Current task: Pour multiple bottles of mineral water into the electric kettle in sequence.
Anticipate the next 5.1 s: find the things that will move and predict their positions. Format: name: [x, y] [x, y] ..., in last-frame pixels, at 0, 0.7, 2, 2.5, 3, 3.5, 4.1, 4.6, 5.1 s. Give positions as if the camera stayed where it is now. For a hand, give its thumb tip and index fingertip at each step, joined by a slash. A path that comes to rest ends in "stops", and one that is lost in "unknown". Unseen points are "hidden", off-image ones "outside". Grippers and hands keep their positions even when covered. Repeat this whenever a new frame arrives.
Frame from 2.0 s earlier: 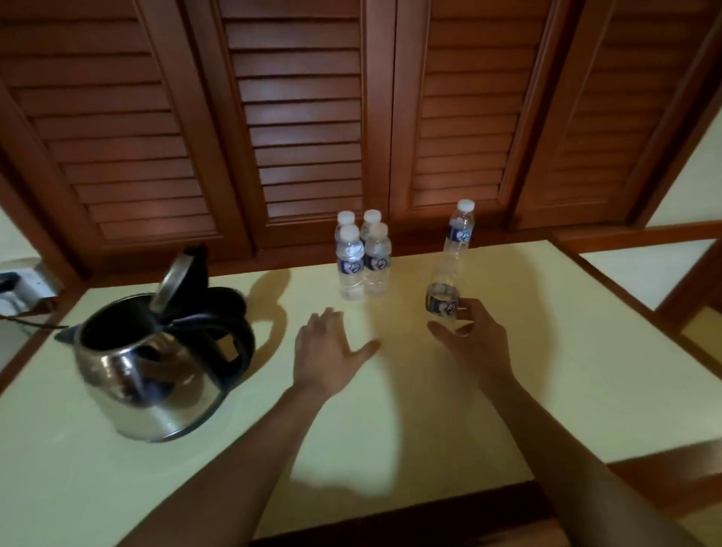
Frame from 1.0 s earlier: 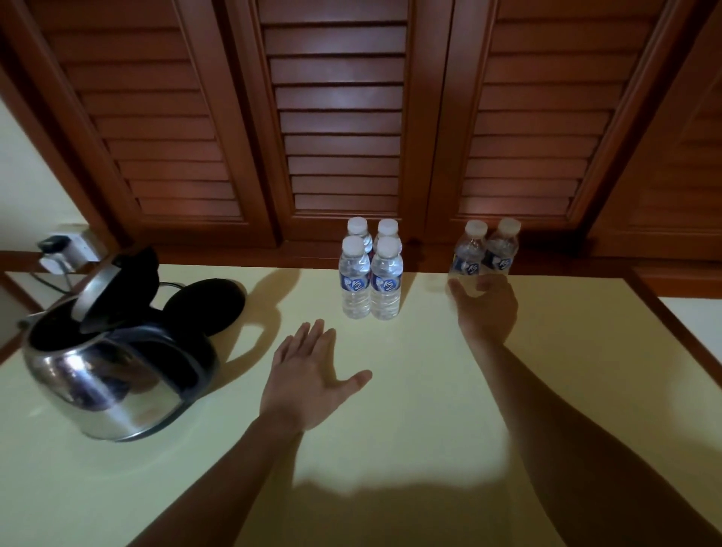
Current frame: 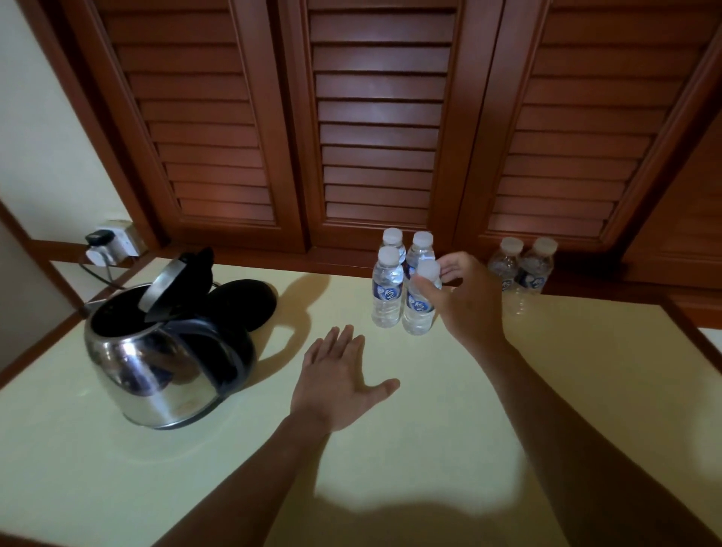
small water bottle with blue label: [421, 299] [308, 404] [83, 436] [122, 424] [119, 415] [54, 351] [75, 295] [82, 290] [81, 288]
white plastic bottle cap: [429, 270] [303, 360] [11, 405] [38, 383] [149, 414] [224, 434] stops
left hand: [396, 378]/[360, 330] [309, 444]/[299, 412] [83, 475]/[69, 436] [79, 474]/[81, 418] [77, 462]/[77, 416] [20, 402]/[2, 366] [31, 333]/[13, 288] [31, 323]/[16, 274] [29, 316]/[16, 268]
right hand: [416, 278]/[436, 272] [258, 385]/[290, 368] outside/[10, 409] outside/[13, 366] [192, 451]/[219, 431] [196, 448]/[224, 426] stops

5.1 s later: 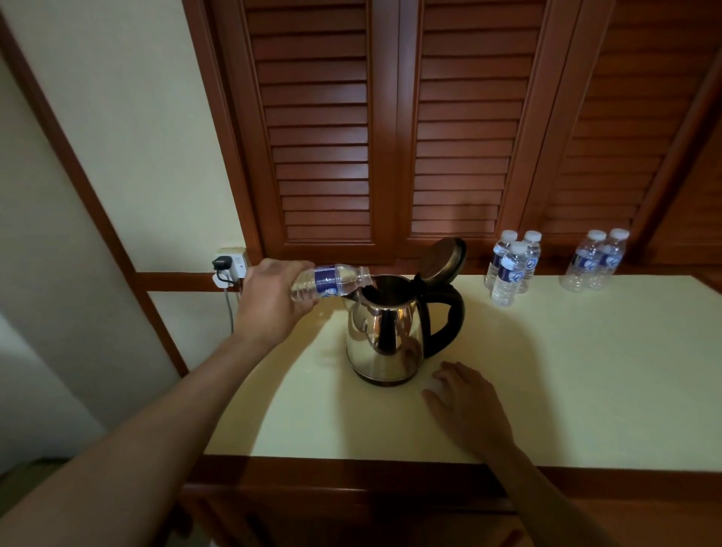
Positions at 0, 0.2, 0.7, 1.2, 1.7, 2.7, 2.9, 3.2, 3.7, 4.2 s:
small water bottle with blue label: [329, 282] [329, 280] [331, 277] [332, 274] [332, 273] [345, 262] [351, 261] [361, 264] [342, 274] [338, 350]
left hand: [316, 300]/[311, 265] [314, 300]/[311, 265] [315, 292]/[313, 260] [316, 290]/[315, 255] [313, 287]/[314, 252] [318, 269]/[330, 234] [324, 257]/[342, 231] [338, 247]/[360, 232] [329, 293]/[322, 261] [357, 378]/[335, 354]

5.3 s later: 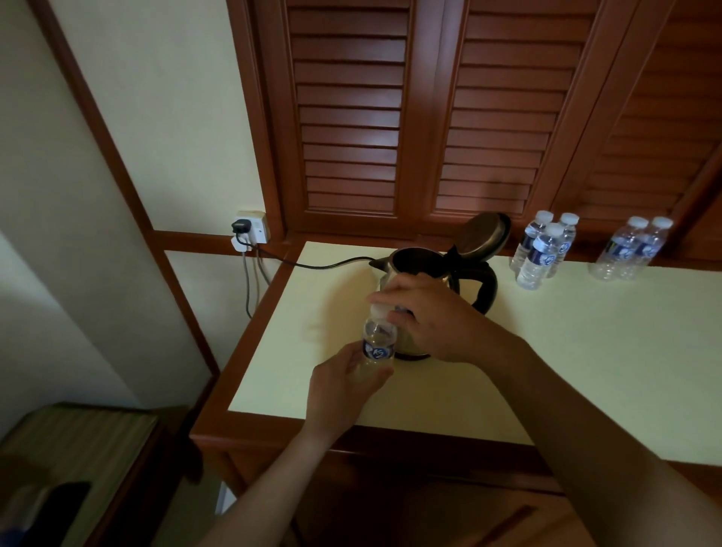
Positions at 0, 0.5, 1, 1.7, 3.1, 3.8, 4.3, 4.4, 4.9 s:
small water bottle with blue label: [379, 344] [382, 347] [384, 349] [384, 353] [683, 288] [666, 262] [659, 260] stops
white plastic bottle cap: [380, 310] [385, 311] [386, 314] hidden [711, 262] [690, 236] [683, 235] stops
left hand: [390, 368]/[371, 345] [391, 371]/[374, 351] [392, 375]/[379, 356] [397, 378]/[377, 356] [589, 337]/[539, 302] stops
right hand: [388, 311]/[367, 297] [382, 317]/[372, 301] [387, 323]/[369, 307] [369, 305]/[399, 314] [668, 304]/[689, 298] [656, 280]/[669, 273] [650, 280]/[661, 274] [649, 280]/[662, 274] [593, 263]/[601, 257]

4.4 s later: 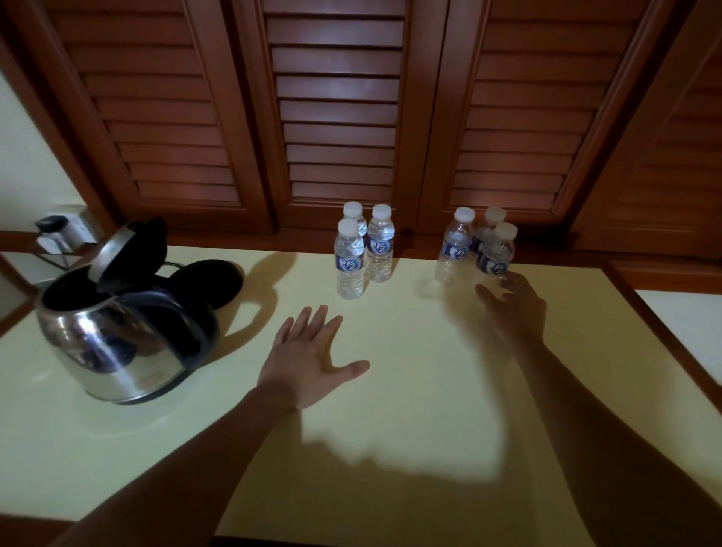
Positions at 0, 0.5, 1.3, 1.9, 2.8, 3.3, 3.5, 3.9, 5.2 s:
small water bottle with blue label: [350, 261] [350, 261] [349, 280] [234, 384] [39, 406] [40, 405] [35, 403] [86, 393] [16, 281]
white plastic bottle cap: [349, 227] [349, 227] [351, 248] [207, 350] outside outside outside outside [183, 400]
left hand: [364, 362]/[339, 313] [364, 361]/[338, 312] [362, 354]/[329, 304] [239, 423]/[233, 397] [19, 449]/[33, 406] [18, 449]/[37, 394] [19, 445]/[38, 392] [19, 443]/[39, 388] outside
right hand: [479, 286]/[501, 276] [387, 270]/[400, 261] [340, 255]/[353, 255] [154, 380]/[182, 354] outside outside outside outside [162, 401]/[194, 391]

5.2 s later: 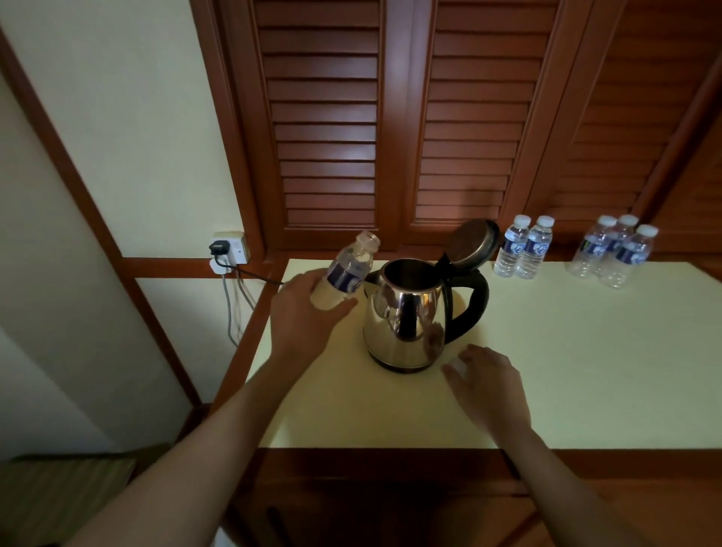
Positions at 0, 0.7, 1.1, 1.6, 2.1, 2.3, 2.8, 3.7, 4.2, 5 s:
small water bottle with blue label: [344, 275] [361, 260] [356, 260] [354, 257] [356, 255] [357, 255] [366, 248] [375, 250] [356, 328] [363, 349]
white plastic bottle cap: [457, 365] [458, 365] [458, 365] [459, 366] [459, 366] [458, 366] [458, 366] [459, 366] [459, 365] [420, 363]
left hand: [352, 299]/[335, 273] [344, 275]/[338, 237] [339, 273]/[333, 234] [335, 269]/[330, 229] [332, 263]/[335, 226] [331, 260]/[337, 225] [338, 248]/[349, 216] [353, 258]/[352, 226] [373, 352]/[346, 326] [376, 373]/[355, 352]
right hand: [449, 365]/[459, 359] [450, 365]/[461, 358] [451, 365]/[461, 359] [450, 365]/[461, 359] [450, 365]/[460, 359] [451, 364]/[460, 358] [451, 363]/[459, 361] [451, 364]/[460, 360] [450, 364]/[460, 358] [411, 367]/[421, 354]

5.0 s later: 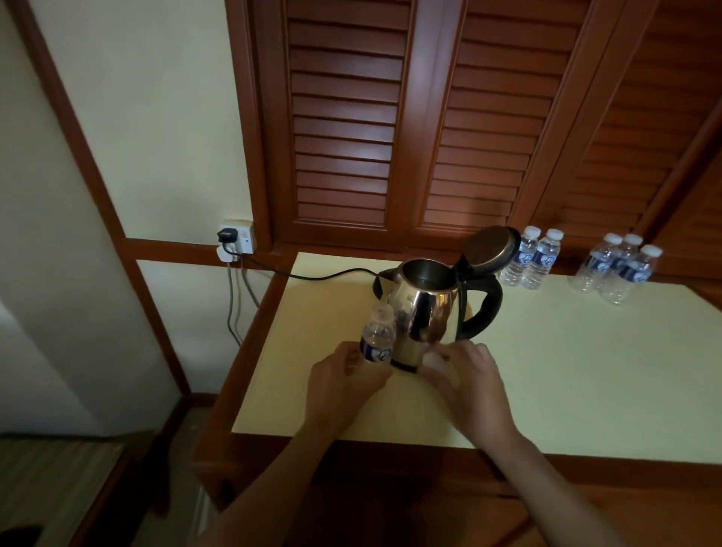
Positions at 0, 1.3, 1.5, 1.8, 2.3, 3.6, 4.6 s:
small water bottle with blue label: [377, 344] [383, 351] [383, 351] [384, 352] [382, 350] [381, 343] [625, 330]
white plastic bottle cap: [433, 362] [389, 316] [391, 316] [390, 317] [387, 317] [383, 306] [633, 301]
left hand: [389, 369]/[369, 347] [394, 378]/[373, 361] [392, 377]/[374, 357] [394, 378]/[376, 359] [393, 379]/[374, 364] [398, 374]/[378, 369] [574, 356]/[537, 319]
right hand: [425, 364]/[433, 353] [382, 324]/[373, 307] [394, 326]/[370, 320] [383, 329]/[373, 309] [378, 327]/[382, 312] [383, 366]/[403, 328] [609, 352]/[633, 339]

